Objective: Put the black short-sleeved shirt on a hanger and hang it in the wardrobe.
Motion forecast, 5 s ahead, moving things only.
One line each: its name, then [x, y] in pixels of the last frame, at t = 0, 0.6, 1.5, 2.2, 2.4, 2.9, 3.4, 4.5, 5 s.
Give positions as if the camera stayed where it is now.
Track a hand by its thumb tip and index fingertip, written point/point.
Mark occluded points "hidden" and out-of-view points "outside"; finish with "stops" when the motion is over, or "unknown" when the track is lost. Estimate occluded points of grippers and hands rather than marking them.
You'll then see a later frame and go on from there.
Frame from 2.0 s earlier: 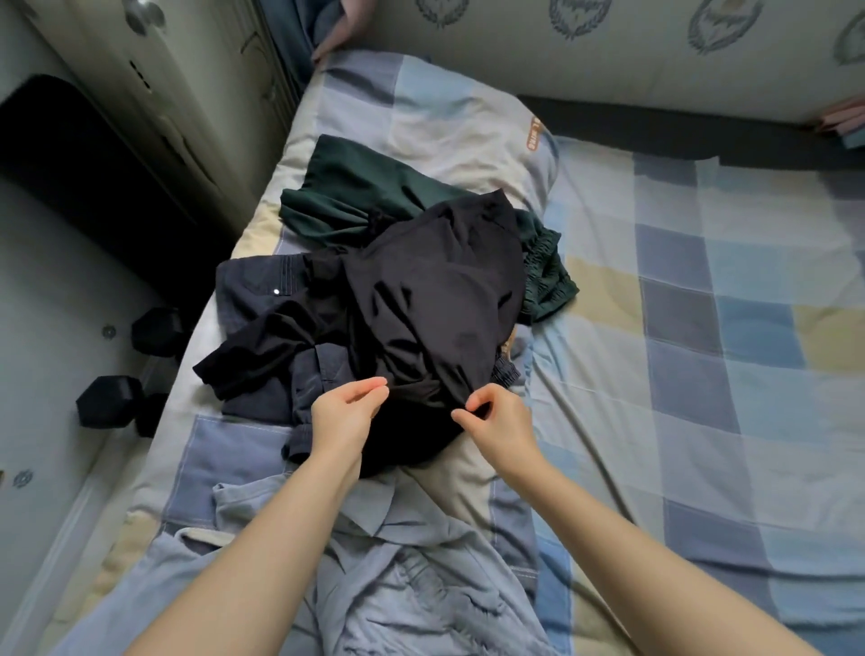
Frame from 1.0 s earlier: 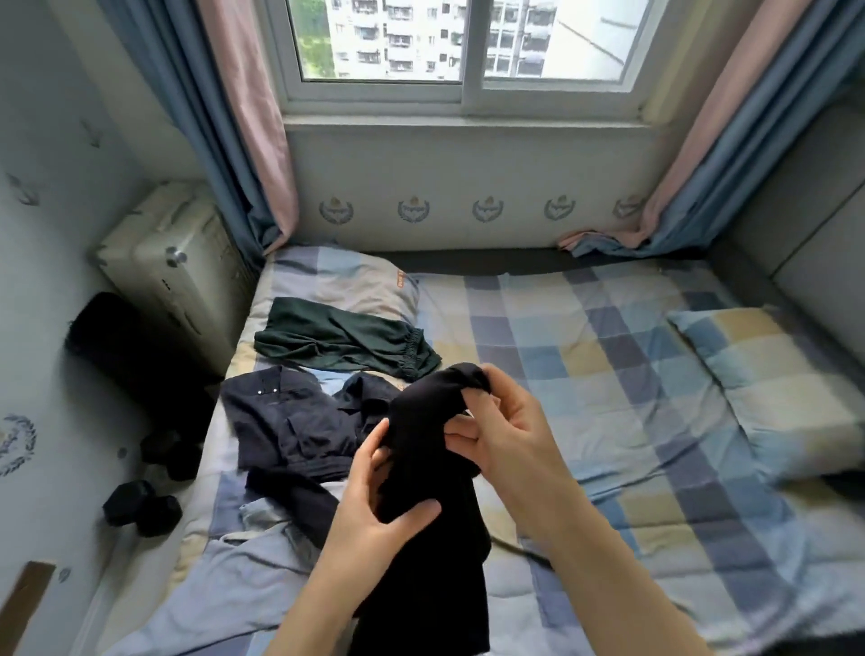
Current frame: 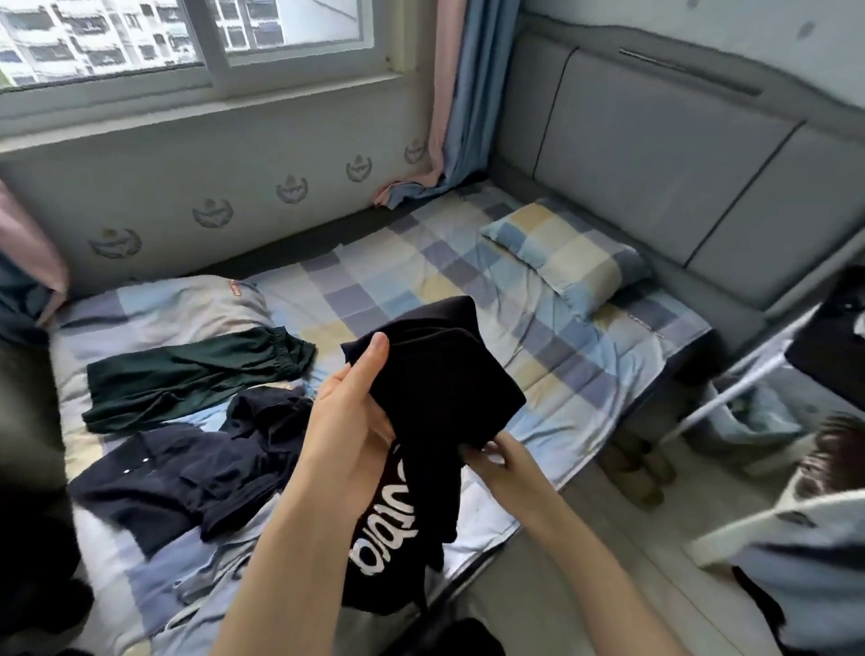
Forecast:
black short-sleeved shirt: [426, 433] [565, 430] outside outside outside outside outside outside outside
left hand: [387, 336]/[423, 341] [559, 334]/[595, 326] outside outside outside outside outside outside outside
right hand: [457, 451]/[454, 432] [534, 497]/[531, 494] outside outside outside outside unknown

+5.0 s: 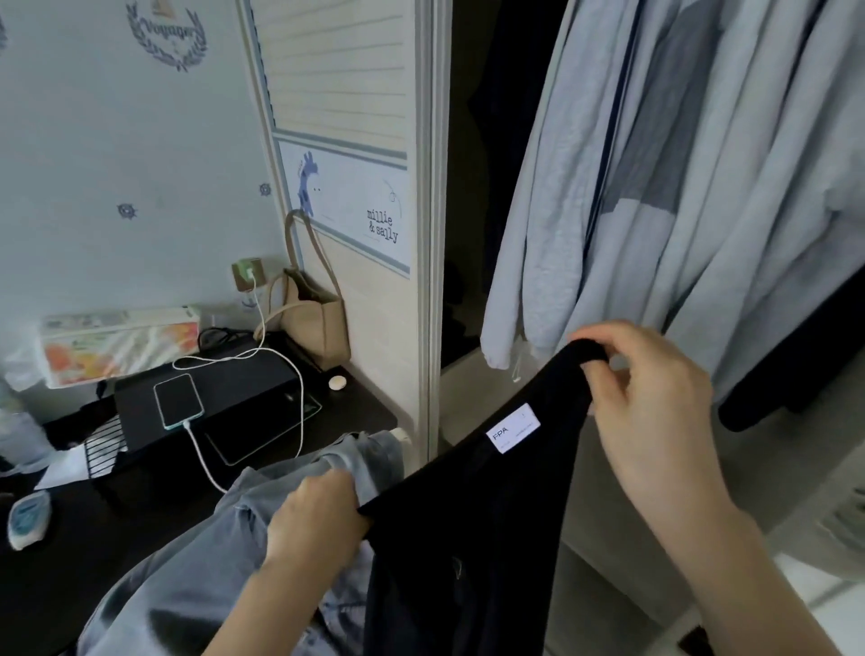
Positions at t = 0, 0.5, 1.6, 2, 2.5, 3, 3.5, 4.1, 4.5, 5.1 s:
black short-sleeved shirt: [473, 534] [551, 400] [437, 117] [437, 100] [432, 111] [461, 192] [456, 314] [505, 290] [499, 271] [470, 267]
white wire hanger: hidden hidden outside outside outside outside [609, 163] [578, 189] [554, 146] [482, 117]
left hand: [359, 508]/[354, 510] [439, 331]/[435, 331] [454, 29]/[438, 63] [452, 22]/[440, 58] [449, 23]/[442, 54] [485, 74]/[484, 93] [453, 164]/[452, 175] [549, 140]/[557, 161] [551, 110]/[532, 136] [478, 112]/[475, 131]
right hand: [594, 359]/[570, 346] [667, 309]/[658, 304] outside outside outside outside/[579, 2] [755, 220]/[678, 225] [687, 266]/[626, 273] [679, 232]/[596, 240] [597, 281]/[599, 289]

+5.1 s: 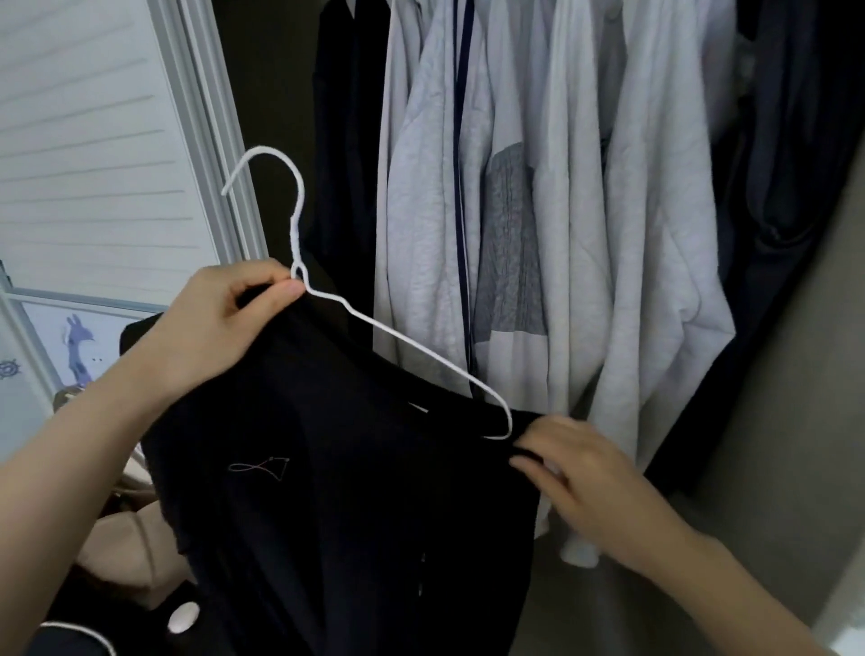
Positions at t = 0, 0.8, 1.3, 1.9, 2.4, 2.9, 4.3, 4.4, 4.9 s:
black short-sleeved shirt: [345, 500] [366, 530] [369, 506] [325, 500] [344, 462] [331, 433] [278, 223] [258, 224] [330, 191]
white wire hanger: [311, 304] [301, 335] [361, 307] [291, 313] [352, 267] [298, 233] outside outside outside
left hand: [303, 284]/[306, 310] [307, 338]/[294, 365] [274, 341]/[258, 368] [263, 342]/[279, 348] [214, 323]/[220, 317] [194, 318]/[168, 331] [279, 129]/[302, 130] [203, 93]/[270, 116] [308, 218]/[277, 143]
right hand: [512, 459]/[515, 464] [440, 368]/[461, 385] [457, 365]/[435, 358] [424, 332]/[446, 354] [463, 292]/[467, 285] [427, 266]/[471, 298] outside outside outside

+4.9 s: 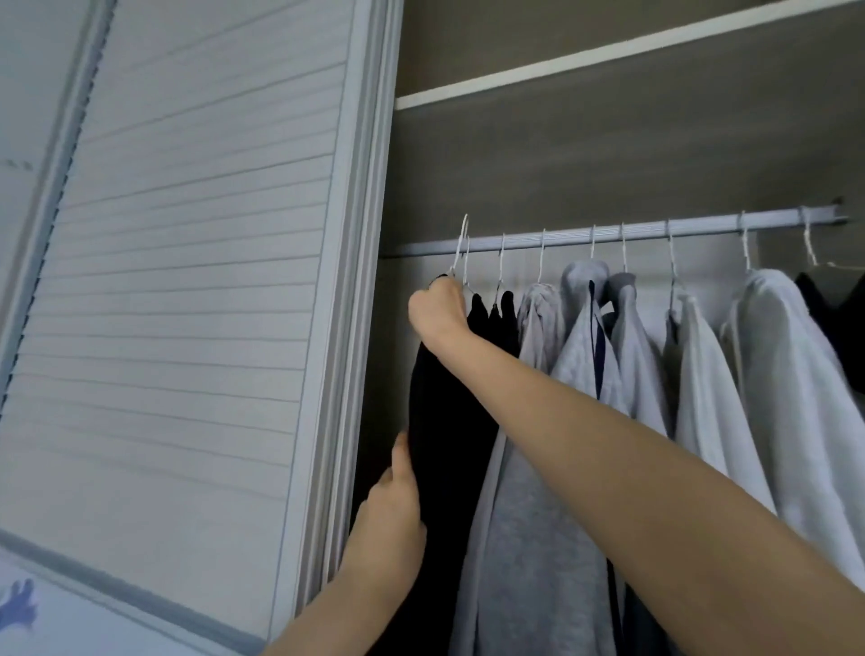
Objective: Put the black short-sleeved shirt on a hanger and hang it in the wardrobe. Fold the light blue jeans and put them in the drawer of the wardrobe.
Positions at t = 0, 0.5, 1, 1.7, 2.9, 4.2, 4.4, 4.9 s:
black short-sleeved shirt: [443, 473] [438, 437] [427, 448] [417, 558] hidden hidden hidden hidden
white wire hanger: [453, 273] [434, 273] [430, 283] [426, 299] hidden hidden hidden hidden
left hand: [410, 499]/[398, 417] [421, 440]/[405, 398] [412, 462]/[398, 423] [394, 574]/[392, 522] unknown
right hand: [423, 302]/[434, 287] [412, 300]/[429, 289] [403, 309]/[425, 294] [404, 451]/[396, 395] unknown

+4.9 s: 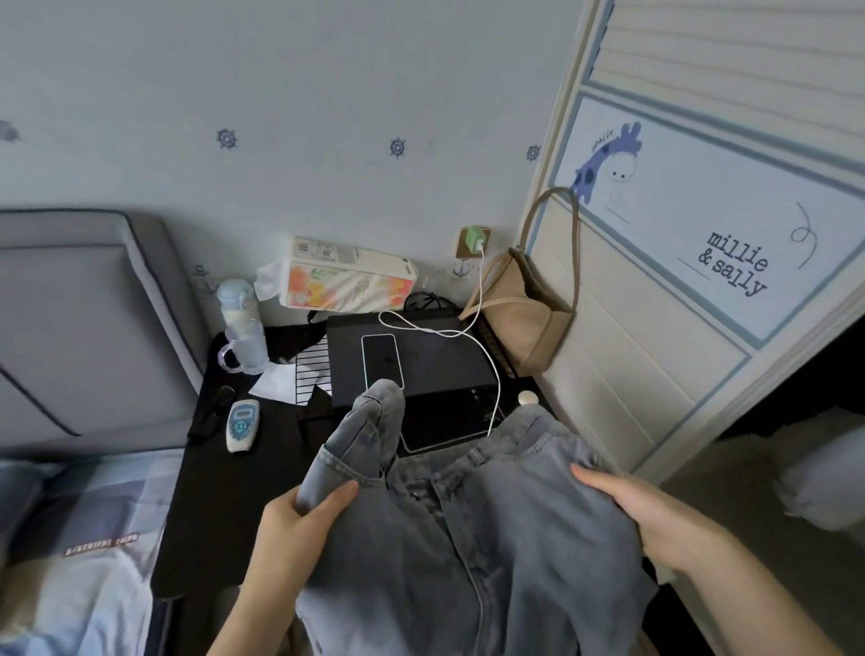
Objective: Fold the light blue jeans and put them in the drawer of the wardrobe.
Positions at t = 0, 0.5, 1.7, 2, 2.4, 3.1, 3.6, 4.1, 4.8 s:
light blue jeans: [473, 555] outside hidden hidden hidden outside outside outside outside
left hand: [356, 488]/[338, 518] outside unknown
right hand: [562, 471]/[548, 487] [606, 565]/[582, 558] unknown

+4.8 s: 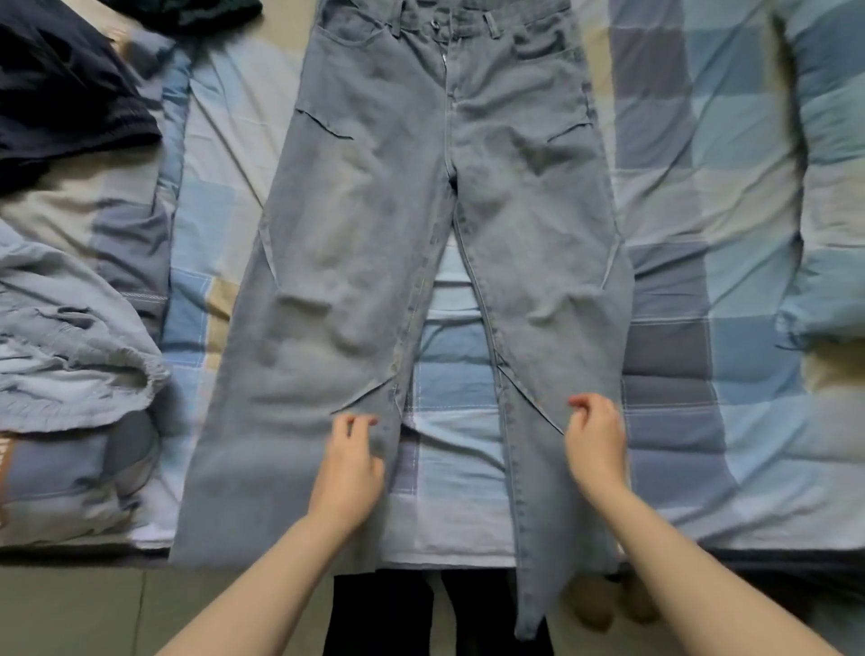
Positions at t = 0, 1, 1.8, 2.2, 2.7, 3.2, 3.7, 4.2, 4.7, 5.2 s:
light blue jeans: [439, 257] [471, 262] [472, 256] [444, 256] [433, 231] [386, 239] [404, 238] [377, 232] [393, 227] [390, 212]
left hand: [368, 468]/[375, 432] [527, 435]/[508, 436] [523, 539]/[515, 525] [494, 347]/[502, 343] [503, 146]/[512, 178] [321, 216]/[324, 207] [352, 199]/[357, 194] [285, 225]/[291, 222] [315, 167]/[315, 182] [300, 159]/[301, 173]
right hand: [586, 420]/[574, 412] [659, 488]/[653, 492] [660, 443]/[664, 442] [628, 290]/[637, 294] [502, 204]/[507, 164] [352, 177]/[346, 182] [393, 95]/[381, 95] [345, 77]/[332, 67] [361, 23]/[345, 20] [331, 20]/[306, 11]

